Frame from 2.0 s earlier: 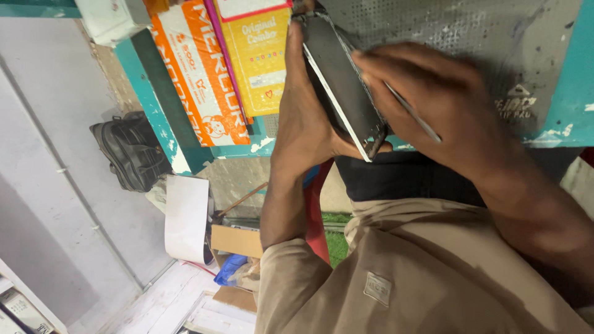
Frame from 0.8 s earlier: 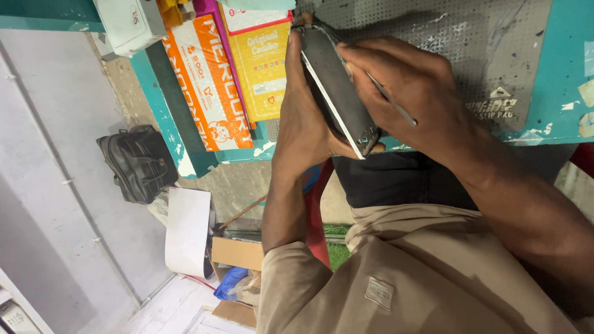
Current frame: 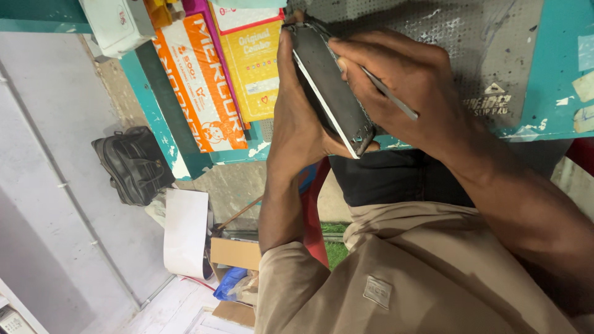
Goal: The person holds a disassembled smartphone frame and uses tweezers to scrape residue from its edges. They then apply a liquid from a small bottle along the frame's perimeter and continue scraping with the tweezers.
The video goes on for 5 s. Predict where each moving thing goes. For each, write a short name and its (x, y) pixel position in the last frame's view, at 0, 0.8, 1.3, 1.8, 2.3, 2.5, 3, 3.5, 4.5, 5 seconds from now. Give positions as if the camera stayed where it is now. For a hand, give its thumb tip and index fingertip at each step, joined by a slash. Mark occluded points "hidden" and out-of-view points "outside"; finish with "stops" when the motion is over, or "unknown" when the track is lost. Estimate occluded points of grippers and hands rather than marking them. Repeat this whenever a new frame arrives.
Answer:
metal tweezers: (367, 73) (386, 112) (395, 128) (405, 144) (409, 149) (413, 157) (420, 167) (424, 178) (408, 145) (412, 147)
left hand: (376, 152)/(278, 38) (371, 121)/(279, 46) (378, 137)/(283, 50) (380, 147)/(282, 46) (371, 134)/(281, 50) (372, 132)/(278, 44) (373, 132)/(279, 46) (371, 128)/(283, 48) (371, 139)/(277, 42) (368, 116)/(274, 26)
right hand: (353, 70)/(343, 45) (365, 107)/(358, 84) (369, 114)/(362, 92) (380, 135)/(369, 110) (382, 139)/(374, 112) (391, 154)/(381, 124) (399, 165)/(393, 136) (407, 179)/(399, 149) (388, 144)/(381, 116) (390, 145)/(381, 118)

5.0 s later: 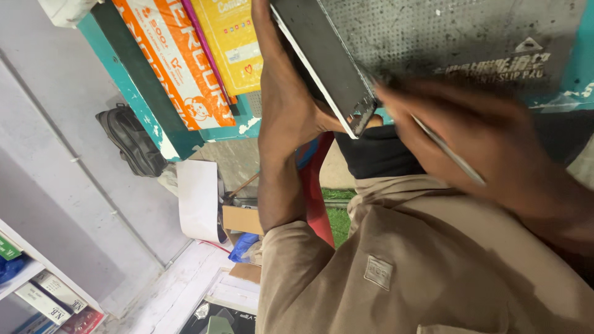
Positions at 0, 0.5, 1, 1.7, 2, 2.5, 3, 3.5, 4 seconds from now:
metal tweezers: (423, 127) (422, 137) (392, 89) (425, 135) (440, 141) (434, 149) (420, 157) (417, 147) (429, 152)
left hand: (372, 87)/outside (381, 123)/outside (373, 101)/(256, 4) (381, 119)/(254, 5) (384, 127)/outside (384, 123)/(256, 2) (385, 130)/(256, 5) (381, 111)/(256, 6) (384, 129)/outside
right hand: (396, 124)/(384, 93) (390, 126)/(373, 92) (371, 82)/(359, 52) (395, 130)/(384, 97) (408, 134)/(402, 110) (410, 145)/(403, 121) (408, 157)/(391, 124) (402, 141)/(392, 120) (400, 138)/(394, 111)

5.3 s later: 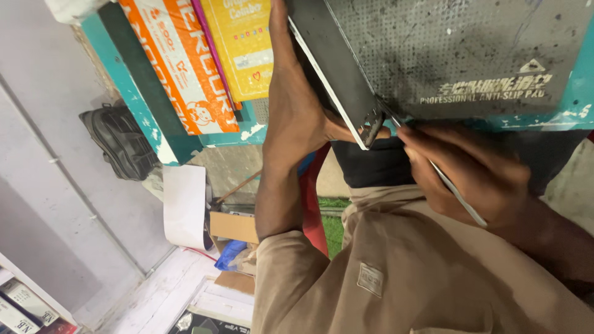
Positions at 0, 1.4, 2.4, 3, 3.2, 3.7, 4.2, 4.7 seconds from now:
disassembled smartphone frame: (332, 68) (325, 62) (326, 66) (326, 66) (328, 66) (325, 55) (320, 55) (320, 57)
metal tweezers: (432, 163) (432, 152) (432, 151) (424, 150) (414, 139) (405, 136) (398, 130) (398, 122)
left hand: (393, 133)/(269, 3) (384, 126)/(256, 7) (386, 126)/(263, 8) (388, 124)/(263, 9) (384, 123)/(265, 11) (384, 116)/(257, 1) (383, 115)/outside (381, 97)/outside
right hand: (407, 146)/(404, 124) (410, 145)/(409, 126) (411, 143)/(410, 127) (407, 143)/(404, 125) (393, 129)/(388, 108) (390, 129)/(381, 100) (388, 132)/(385, 102) (385, 115)/(373, 94)

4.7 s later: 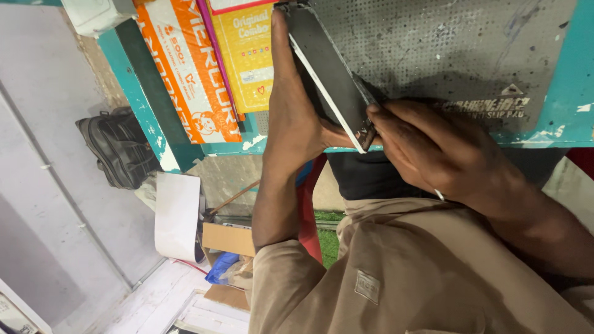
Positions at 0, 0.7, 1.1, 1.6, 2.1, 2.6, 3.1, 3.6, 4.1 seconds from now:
metal tweezers: (398, 137) (393, 125) (424, 122) (431, 88) (440, 110) (414, 106) (407, 112) (417, 130) (434, 166)
left hand: (381, 114)/(270, 18) (372, 101)/(275, 28) (386, 139)/(272, 22) (381, 142)/(270, 17) (383, 145)/(275, 17) (389, 133)/(272, 16) (384, 143)/(269, 18) stops
right hand: (385, 130)/(377, 111) (376, 115)/(369, 93) (394, 107)/(383, 88) (399, 75)/(385, 70) (404, 100)/(389, 89) (385, 93)/(378, 79) (378, 95)/(370, 80) (386, 112)/(381, 98) (401, 153)/(389, 131)

